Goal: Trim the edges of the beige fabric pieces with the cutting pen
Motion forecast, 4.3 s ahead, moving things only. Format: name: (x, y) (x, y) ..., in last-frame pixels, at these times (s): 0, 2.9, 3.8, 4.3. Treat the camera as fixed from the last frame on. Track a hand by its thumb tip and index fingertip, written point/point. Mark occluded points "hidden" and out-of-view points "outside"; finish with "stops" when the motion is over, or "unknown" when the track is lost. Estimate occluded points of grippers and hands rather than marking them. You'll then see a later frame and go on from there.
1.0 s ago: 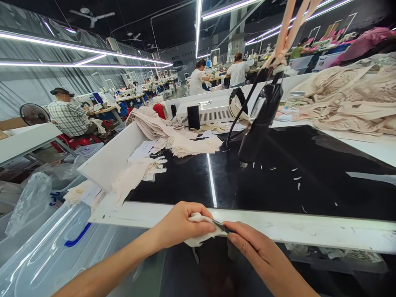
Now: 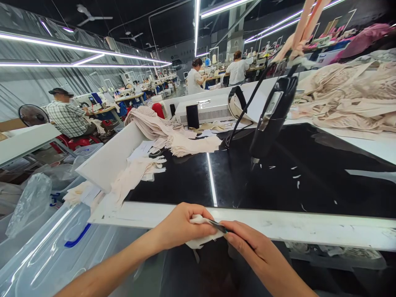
teal thread snips: (222, 228) (279, 174) stops
beige fabric piece: (201, 233) (189, 187) (192, 146) (195, 146)
left hand: (219, 233)/(211, 231) (180, 169)/(179, 170) (177, 150)/(184, 149) (156, 156)/(154, 152)
right hand: (222, 228)/(209, 226) (203, 193)/(212, 199) (213, 150)/(206, 148) (202, 169)/(194, 165)

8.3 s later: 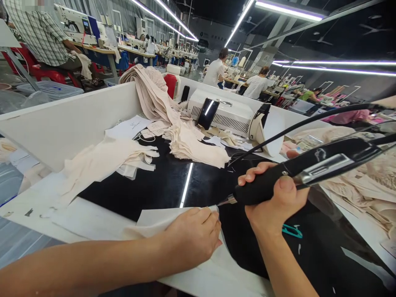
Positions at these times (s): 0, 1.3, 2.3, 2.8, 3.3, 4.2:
black electric cutting pen: (297, 172) (301, 175) (298, 175) (299, 173) (298, 173) (371, 218)
beige fabric piece: (170, 220) (164, 220) (164, 220) (163, 219) (162, 219) (167, 203)
left hand: (224, 239)/(218, 222) (219, 239)/(212, 225) (222, 235)/(213, 224) (217, 232)/(211, 226) (217, 232)/(213, 222) (222, 235)/(221, 230)
right hand: (276, 169)/(287, 156) (279, 171)/(284, 161) (272, 171)/(283, 162) (274, 172)/(277, 162) (266, 173)/(273, 162) (320, 211)/(324, 203)

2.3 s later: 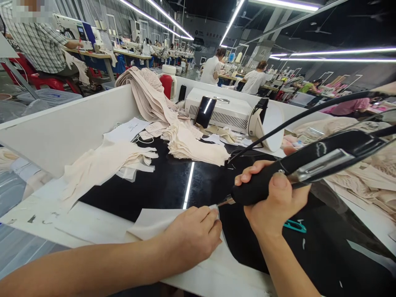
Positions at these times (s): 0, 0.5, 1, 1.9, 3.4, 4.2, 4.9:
black electric cutting pen: (297, 169) (296, 167) (294, 167) (343, 198) (341, 211) (341, 211) (314, 191)
beige fabric piece: (166, 220) (165, 220) (165, 219) (169, 204) stops
left hand: (224, 234)/(216, 223) (220, 231)/(214, 224) (220, 231)/(216, 220) (225, 233)/(223, 228) (223, 244)/(227, 236) (219, 240)/(217, 236) (219, 243)/(216, 236)
right hand: (269, 166)/(281, 157) (272, 167)/(276, 157) (264, 169)/(271, 158) (320, 205)/(325, 196) (321, 223)/(319, 208) (316, 220)/(339, 196) (286, 198)/(303, 185)

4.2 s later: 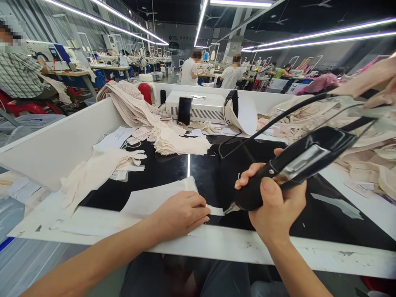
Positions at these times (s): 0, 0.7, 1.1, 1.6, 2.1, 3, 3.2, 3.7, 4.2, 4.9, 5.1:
black electric cutting pen: (290, 169) (264, 158) (278, 161) (282, 164) (282, 166) (278, 155) (272, 151) (254, 146) (244, 143) (241, 147) (243, 148)
beige fabric piece: (162, 197) (164, 197) (166, 197) (164, 197) (164, 197) (197, 192) (195, 193) (182, 207) (180, 207) stops
left hand: (209, 217)/(208, 215) (211, 221)/(209, 217) (211, 220)/(207, 217) (211, 218)/(206, 216) (210, 217)/(206, 217) (189, 195)/(191, 199) (187, 202)/(188, 208) (200, 195)/(207, 185) (198, 202)/(199, 188) stops
right hand: (257, 174)/(274, 155) (238, 164)/(251, 153) (247, 165)/(262, 153) (252, 167)/(265, 154) (251, 170)/(267, 151) (251, 157)/(260, 158) (249, 150)/(259, 151) (233, 146)/(239, 148) (224, 143)/(231, 147) (219, 150)/(228, 151) (221, 150)/(228, 152)

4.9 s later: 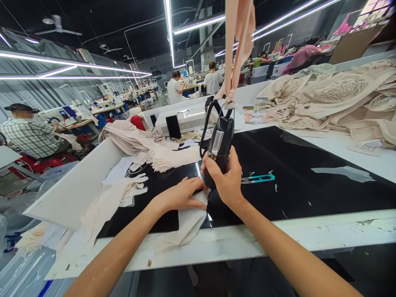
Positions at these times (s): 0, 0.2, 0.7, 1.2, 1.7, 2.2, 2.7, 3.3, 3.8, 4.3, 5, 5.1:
black electric cutting pen: (219, 148) (220, 149) (218, 152) (220, 150) (224, 149) (228, 151) (236, 155) (242, 156) (211, 143) (202, 145) (207, 145) (208, 146)
beige fabric piece: (191, 219) (191, 220) (191, 221) (191, 220) (199, 210) (183, 215) (194, 213) (197, 219) (197, 221) stops
left hand: (206, 210)/(206, 194) (206, 211)/(206, 194) (206, 211)/(208, 194) (207, 211)/(206, 194) (196, 215)/(198, 217) (178, 200)/(191, 201) (189, 197)/(199, 198) (190, 203)/(200, 199) (193, 205)/(200, 202) stops
right hand: (200, 156)/(211, 155) (201, 156)/(211, 155) (201, 160)/(209, 159) (203, 158)/(211, 157) (205, 156)/(216, 155) (209, 157)/(218, 156) (216, 164)/(225, 158) (221, 164)/(232, 150) (195, 149)/(208, 146) (187, 152)/(197, 149) (191, 153)/(202, 149) (190, 154)/(202, 151)

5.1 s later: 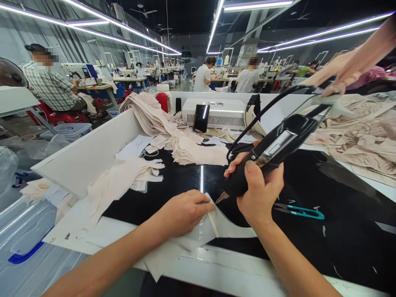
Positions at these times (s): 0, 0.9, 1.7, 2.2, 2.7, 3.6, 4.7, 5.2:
black electric cutting pen: (270, 154) (280, 158) (275, 163) (280, 166) (327, 184) (305, 176) (280, 168) (294, 166)
beige fabric piece: (204, 229) (204, 228) (205, 234) (204, 234) (221, 231) (193, 209) (193, 209) (217, 228)
left hand: (203, 210)/(213, 209) (206, 210)/(214, 211) (214, 221)/(220, 220) (213, 221)/(219, 220) (222, 224)/(225, 225) (220, 231)/(225, 232) (222, 230)/(226, 229) (217, 223)/(221, 222)
right hand: (243, 158)/(249, 157) (252, 160)/(258, 161) (248, 167)/(253, 167) (255, 172)/(259, 171) (294, 188)/(298, 180) (279, 182)/(279, 180) (253, 172)/(260, 173) (265, 172)/(277, 172)

